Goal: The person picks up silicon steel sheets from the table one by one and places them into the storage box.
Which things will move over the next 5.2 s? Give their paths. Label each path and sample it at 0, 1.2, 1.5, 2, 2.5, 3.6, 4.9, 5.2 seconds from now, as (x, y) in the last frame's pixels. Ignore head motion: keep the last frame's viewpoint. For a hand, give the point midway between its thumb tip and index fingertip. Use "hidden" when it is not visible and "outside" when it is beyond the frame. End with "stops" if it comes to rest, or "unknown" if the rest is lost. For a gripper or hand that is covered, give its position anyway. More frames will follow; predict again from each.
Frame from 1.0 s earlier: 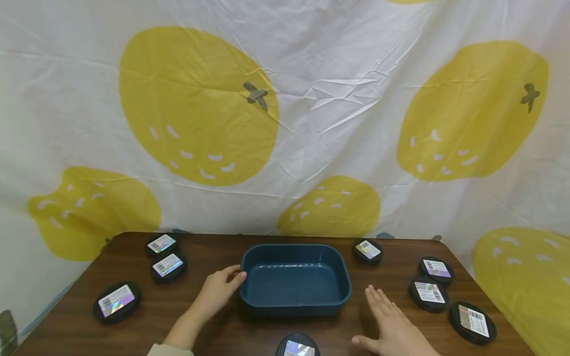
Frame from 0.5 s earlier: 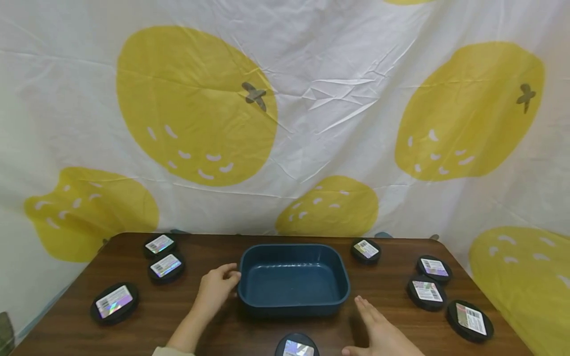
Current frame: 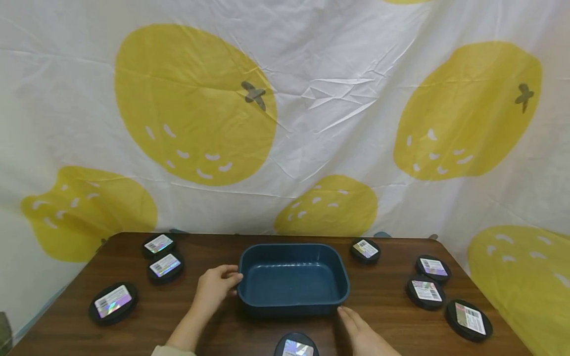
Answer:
black round disc with holographic label: (297, 349) (297, 349) (297, 349) (296, 348) (297, 351) (311, 312) (314, 269) (313, 268)
right hand: (326, 322) (300, 324) (293, 333) (299, 327) (297, 333) (306, 305) (310, 266) (310, 265)

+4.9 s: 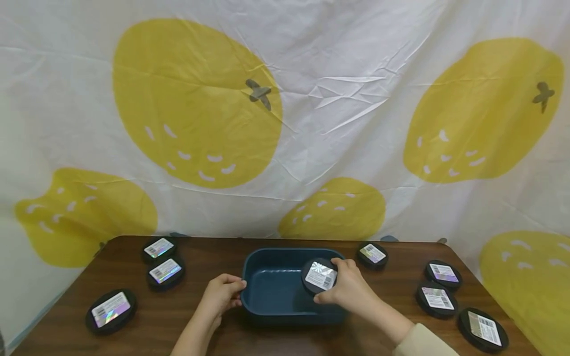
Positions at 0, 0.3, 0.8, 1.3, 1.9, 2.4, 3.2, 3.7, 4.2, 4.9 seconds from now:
right hand: (317, 272) (316, 271) (315, 276) (312, 283) (312, 287) (314, 288) (308, 273) (312, 274) (316, 274) (326, 284)

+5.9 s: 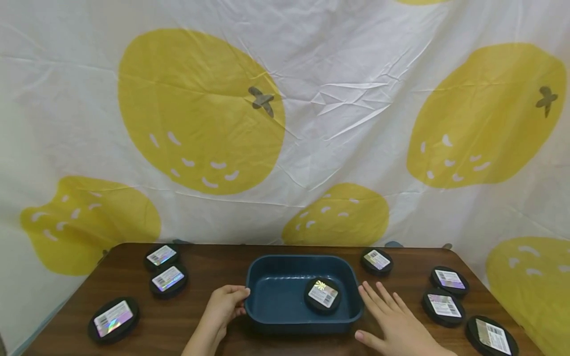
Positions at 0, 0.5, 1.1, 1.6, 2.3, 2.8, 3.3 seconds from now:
right hand: (347, 300) (352, 304) (362, 309) (374, 317) (392, 330) (410, 328) unknown

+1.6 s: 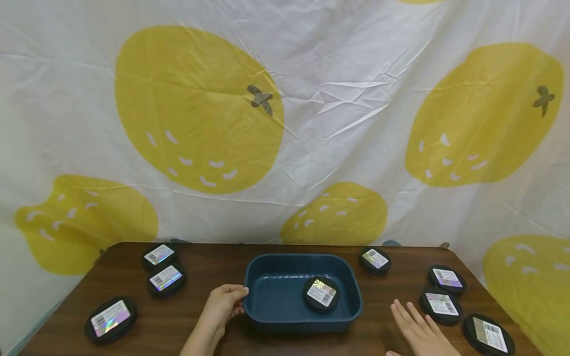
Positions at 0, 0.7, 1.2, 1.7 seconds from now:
right hand: (373, 315) (391, 328) (408, 327) unknown

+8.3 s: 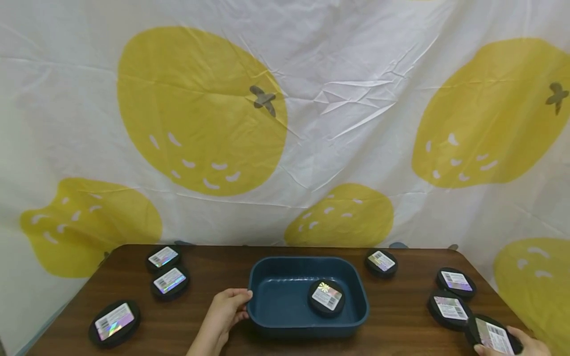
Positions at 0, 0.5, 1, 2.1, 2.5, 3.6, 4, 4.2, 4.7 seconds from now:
black round disc with holographic label: hidden hidden (444, 310) (384, 284) (370, 282) (329, 285) stops

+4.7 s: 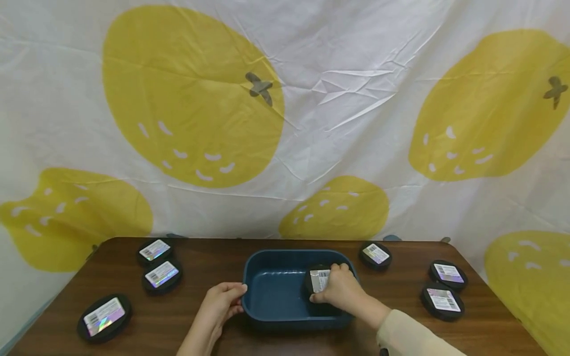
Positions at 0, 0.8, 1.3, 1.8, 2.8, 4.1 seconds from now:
right hand: (314, 280) (315, 281) (316, 279) (320, 266) (332, 268) (353, 281)

